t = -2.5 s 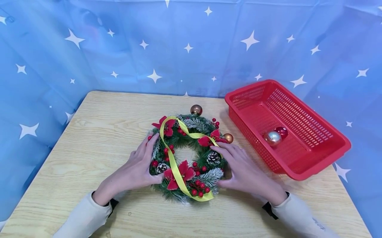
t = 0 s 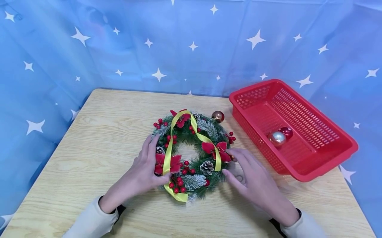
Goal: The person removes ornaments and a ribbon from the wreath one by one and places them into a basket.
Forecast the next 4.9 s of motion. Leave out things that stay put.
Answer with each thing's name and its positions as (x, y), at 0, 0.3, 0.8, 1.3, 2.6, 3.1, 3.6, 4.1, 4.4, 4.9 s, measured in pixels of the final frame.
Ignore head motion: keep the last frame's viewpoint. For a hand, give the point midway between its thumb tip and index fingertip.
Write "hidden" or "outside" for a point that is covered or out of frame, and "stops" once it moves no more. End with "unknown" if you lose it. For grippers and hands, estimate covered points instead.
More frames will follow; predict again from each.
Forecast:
small gold ball ornament: (232, 157) (234, 158) (234, 161) (233, 160) (254, 139) (270, 128) (283, 121) (288, 129) (288, 132) (283, 139)
right hand: (230, 162) (235, 160) (236, 160) (236, 162) (259, 142) (276, 129) (289, 123) (294, 127) (294, 133) (288, 143)

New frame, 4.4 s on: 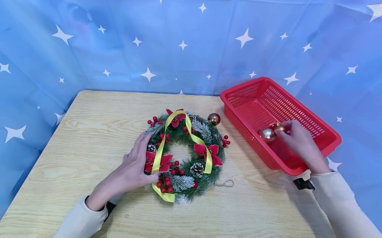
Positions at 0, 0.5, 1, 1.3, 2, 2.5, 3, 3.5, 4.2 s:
small gold ball ornament: (279, 130) (274, 136) stops
shiny bronze ball ornament: (214, 119) (214, 119) (214, 119) (214, 119) (214, 119) (217, 122) (218, 124) (221, 127) (223, 130)
yellow ribbon: (183, 112) (183, 112) (183, 112) (183, 112) (183, 112) (186, 113) (186, 114) (189, 113) (192, 114)
right hand: (283, 130) (277, 139) (275, 142) (277, 138) (249, 132) (217, 159) (212, 160) (208, 161) (213, 158)

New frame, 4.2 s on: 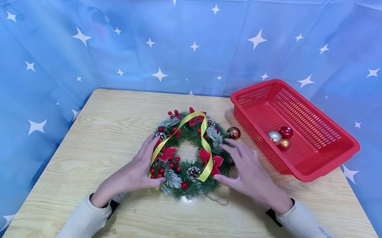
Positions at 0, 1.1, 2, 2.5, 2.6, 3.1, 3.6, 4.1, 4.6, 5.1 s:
shiny bronze ball ornament: (233, 134) (233, 136) (236, 149) (238, 156) (238, 158) (242, 160) (241, 158) (244, 149) (260, 137) (278, 126)
yellow ribbon: (204, 115) (209, 116) (216, 121) (217, 122) stops
right hand: (221, 161) (213, 164) (208, 172) (226, 160) (233, 157) (241, 158) (241, 156) (245, 148) (263, 136) (281, 126)

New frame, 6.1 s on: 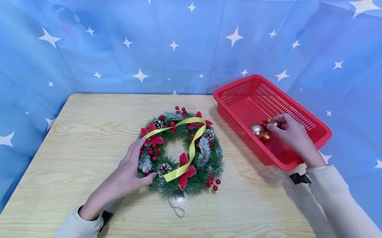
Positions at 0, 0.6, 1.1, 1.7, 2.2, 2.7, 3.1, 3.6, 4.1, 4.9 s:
shiny bronze ball ornament: (273, 124) (274, 128) (270, 132) stops
yellow ribbon: (204, 120) (204, 120) (204, 120) (204, 120) (204, 120) (204, 120) (204, 120) (205, 123) (208, 125) (212, 132)
right hand: (276, 124) (277, 128) (273, 135) (277, 129) (251, 130) (222, 142) (211, 145) (208, 147) (208, 149) (207, 155)

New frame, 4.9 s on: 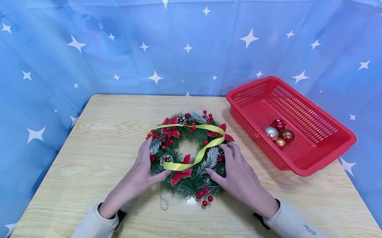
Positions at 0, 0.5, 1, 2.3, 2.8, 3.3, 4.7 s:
yellow ribbon: (223, 134) (224, 141) (224, 143) (219, 141) (224, 137) (234, 125) (269, 110)
right hand: (219, 156) (221, 161) (228, 160) (225, 144) (233, 138) (251, 127) (291, 111)

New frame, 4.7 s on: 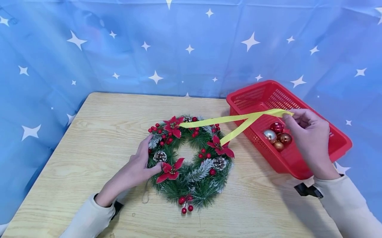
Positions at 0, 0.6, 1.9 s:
yellow ribbon: (269, 113) (284, 112) (296, 124)
right hand: (290, 115) (307, 116) (323, 128)

